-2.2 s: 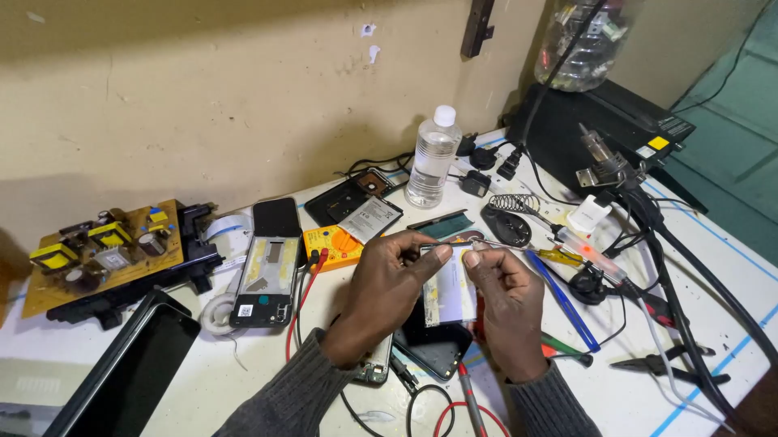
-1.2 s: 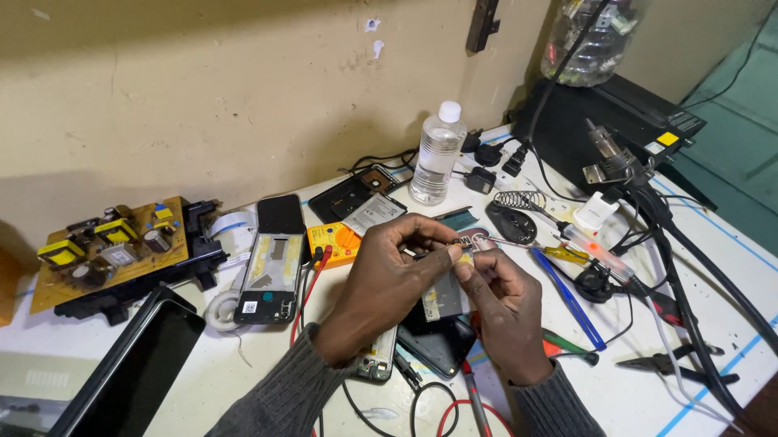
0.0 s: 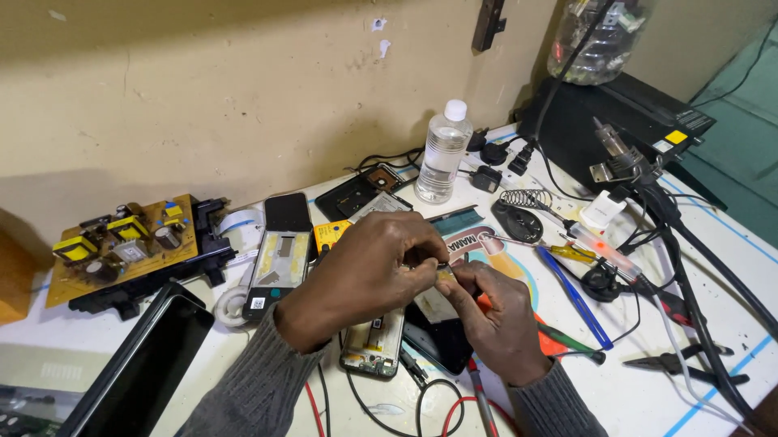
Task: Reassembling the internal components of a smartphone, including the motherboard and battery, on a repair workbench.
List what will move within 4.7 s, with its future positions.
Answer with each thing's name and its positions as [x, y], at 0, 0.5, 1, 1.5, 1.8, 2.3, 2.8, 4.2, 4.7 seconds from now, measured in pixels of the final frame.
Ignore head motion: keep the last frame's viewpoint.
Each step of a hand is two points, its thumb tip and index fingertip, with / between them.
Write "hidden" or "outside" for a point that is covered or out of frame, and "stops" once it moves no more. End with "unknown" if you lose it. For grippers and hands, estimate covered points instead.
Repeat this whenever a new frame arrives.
silver phone battery: [438, 297] [445, 290] [492, 249] [496, 242] [477, 253] [479, 274] [469, 281] [463, 257] [465, 258]
open smartphone body with green motherboard: [373, 330] [373, 330] [382, 318] [379, 257] [394, 241] [380, 221] [389, 223] [427, 251] [448, 242]
left hand: [428, 264]/[445, 263] [429, 222]/[448, 219] [392, 305]/[358, 256] [367, 228]/[404, 233] [362, 219]/[423, 215] [446, 252]/[433, 210] [438, 244]/[437, 216] [396, 215]/[416, 214] [409, 206]/[473, 209]
right hand: [442, 284]/[444, 284] [456, 272]/[461, 287] [529, 230]/[475, 227] [528, 239]/[476, 222] [488, 260]/[467, 230] [508, 262]/[453, 261] [483, 264]/[450, 256] [458, 276]/[473, 227] [448, 272]/[478, 227]

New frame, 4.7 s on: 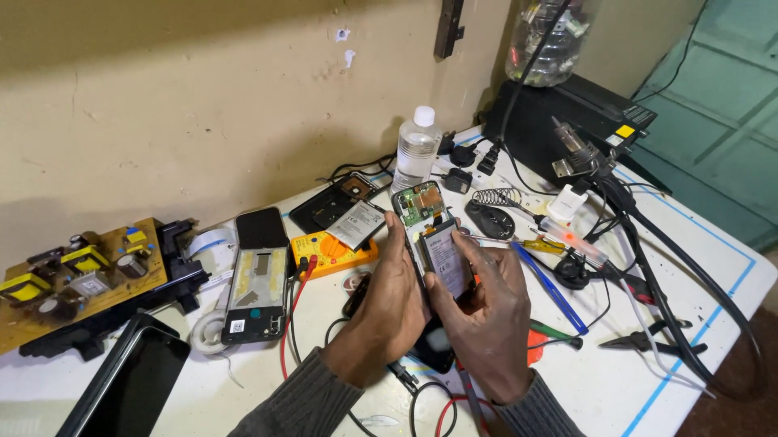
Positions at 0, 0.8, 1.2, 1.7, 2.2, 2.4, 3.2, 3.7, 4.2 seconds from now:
silver phone battery: [447, 261] [440, 261] [421, 252] [429, 264] [456, 297] [457, 298] [444, 297] stops
open smartphone body with green motherboard: [434, 249] [435, 249] [418, 247] [426, 253] [455, 286] [459, 286] [448, 283] stops
left hand: [389, 214]/[451, 212] [438, 247]/[446, 226] [413, 229]/[432, 212] [425, 242]/[430, 227] [455, 268]/[462, 255] [462, 269]/[468, 247] [460, 338]/[461, 316] [456, 336]/[459, 312] [459, 336]/[465, 290]
right hand: [432, 276]/[457, 230] [430, 280]/[448, 242] [458, 273]/[458, 240] [457, 272]/[460, 270] [480, 261]/[480, 277] [484, 263]/[485, 279] [469, 268]/[473, 258] [462, 268]/[462, 252] [468, 264]/[463, 266]

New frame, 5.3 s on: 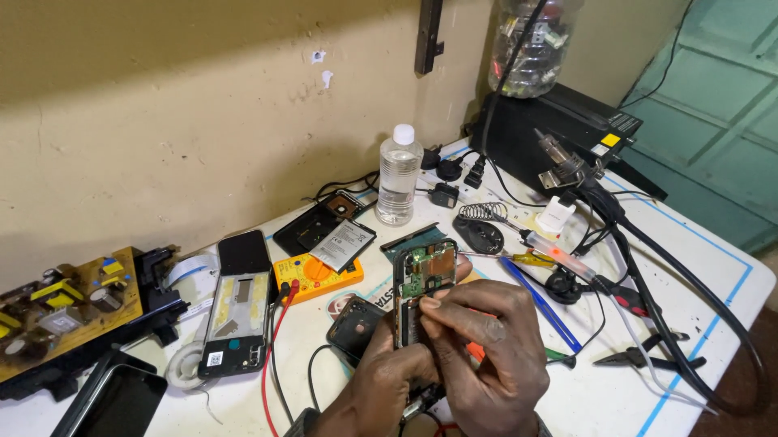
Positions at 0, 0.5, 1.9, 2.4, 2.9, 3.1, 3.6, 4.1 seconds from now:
silver phone battery: [416, 325] [353, 295] [430, 285] stops
open smartphone body with green motherboard: [424, 310] [353, 289] [430, 283] stops
blue toothbrush: [541, 303] [541, 303] [481, 279] [569, 334] [596, 346] [598, 348] [595, 347] [590, 342]
clear plastic bottle with white cap: [399, 176] [399, 176] [400, 167] [443, 193] [467, 211] [467, 211] [461, 208] [457, 206]
left hand: [427, 353]/[455, 321] [365, 268]/[359, 245] [418, 183]/[383, 139] [420, 221]/[476, 178] [438, 231]/[510, 215] [440, 228]/[513, 216] [443, 226]/[505, 214] [433, 231]/[502, 211]
right hand: [427, 313]/[430, 303] [528, 320]/[520, 295] [491, 302]/[492, 290] [582, 350]/[570, 333] [603, 358]/[591, 341] stops

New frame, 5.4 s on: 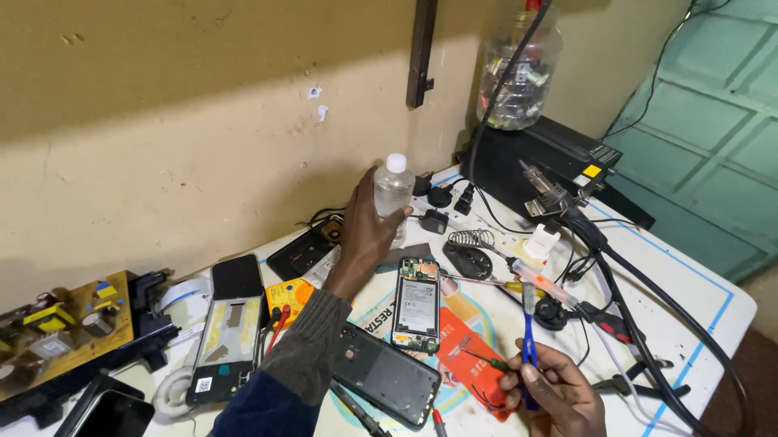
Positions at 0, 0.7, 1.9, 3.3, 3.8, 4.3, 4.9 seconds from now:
silver phone battery: [417, 307] [423, 302] [437, 429] [443, 422] [408, 342] [413, 348] [419, 356]
open smartphone body with green motherboard: [417, 305] [423, 302] [437, 409] [442, 411] [406, 332] [414, 339] [420, 346]
blue toothbrush: [529, 340] [514, 348] [463, 366] [465, 376] [460, 327] [470, 335] [476, 332]
left hand: [410, 211]/[377, 163] [434, 307]/[406, 294] [451, 389]/[459, 349] [457, 391]/[463, 358] [425, 323]/[418, 294] [436, 350]/[431, 298] [405, 328]/[408, 288]
right hand: [525, 372]/[520, 347] [516, 373]/[514, 357] [443, 377]/[445, 362] [480, 376]/[495, 389] [471, 333]/[466, 329] [424, 321]/[427, 311] [455, 317]/[453, 317]

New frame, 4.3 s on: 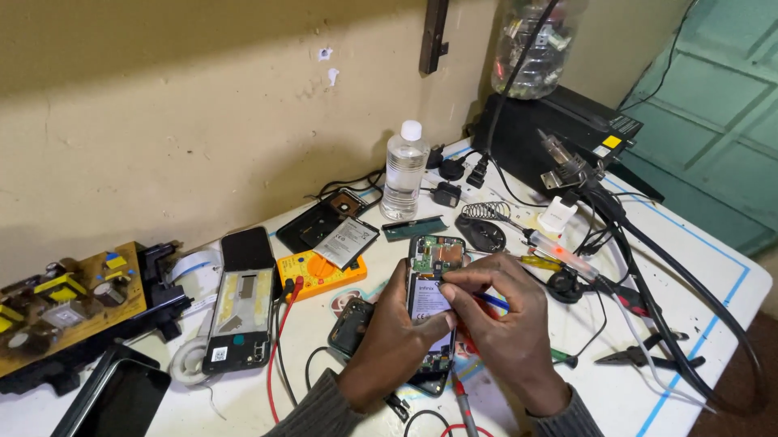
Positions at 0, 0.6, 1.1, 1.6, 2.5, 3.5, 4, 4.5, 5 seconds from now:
silver phone battery: [432, 313] [437, 322] [442, 319] [450, 336] [470, 329] [458, 317] stops
open smartphone body with green motherboard: [433, 305] [438, 311] [441, 308] [454, 318] [472, 311] [457, 305] stops
blue toothbrush: [491, 300] [497, 298] [489, 295] [473, 285] [441, 267] hidden hidden hidden hidden
left hand: [457, 314]/[450, 264] [425, 293]/[424, 256] [430, 280]/[470, 287] [450, 312]/[482, 260] [481, 318]/[516, 264] [462, 324]/[480, 245] [465, 324]/[482, 248] [467, 323]/[478, 248] [467, 318]/[472, 251]
right hand: [444, 286]/[447, 276] [476, 283]/[472, 283] [504, 277]/[499, 268] [459, 300]/[463, 287] [479, 300]/[483, 303] [479, 295]/[475, 278] [471, 297]/[469, 280] stops

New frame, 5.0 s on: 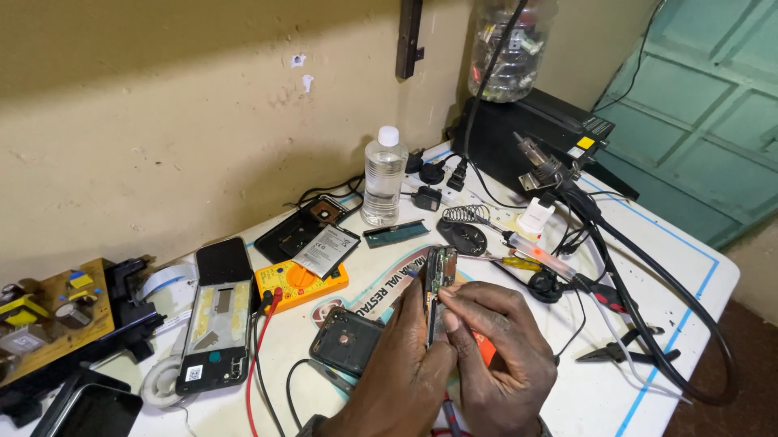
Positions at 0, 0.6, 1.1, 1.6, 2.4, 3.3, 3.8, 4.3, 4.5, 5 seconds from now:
silver phone battery: [439, 328] hidden hidden hidden [446, 353] [429, 337] [427, 338] [427, 342] [426, 348] [421, 349]
open smartphone body with green motherboard: [436, 313] [439, 308] [441, 312] [437, 310] [447, 341] [430, 325] [428, 324] [428, 328] [425, 333] [420, 336]
left hand: [445, 327]/[449, 258] [456, 355]/[440, 250] [461, 354]/[440, 249] [440, 362]/[436, 247] [441, 298]/[441, 273] [409, 279]/[413, 314] [407, 282]/[408, 317] [405, 280]/[420, 315] [411, 289]/[409, 317] [404, 287]/[416, 308]
right hand: [450, 311]/[448, 292] [451, 313]/[451, 291] [453, 319]/[452, 295] [452, 312]/[450, 289] [450, 299]/[458, 256] [455, 297]/[450, 312] [460, 301]/[447, 320] [457, 302]/[447, 323] [453, 305]/[446, 332] [461, 306]/[438, 334]

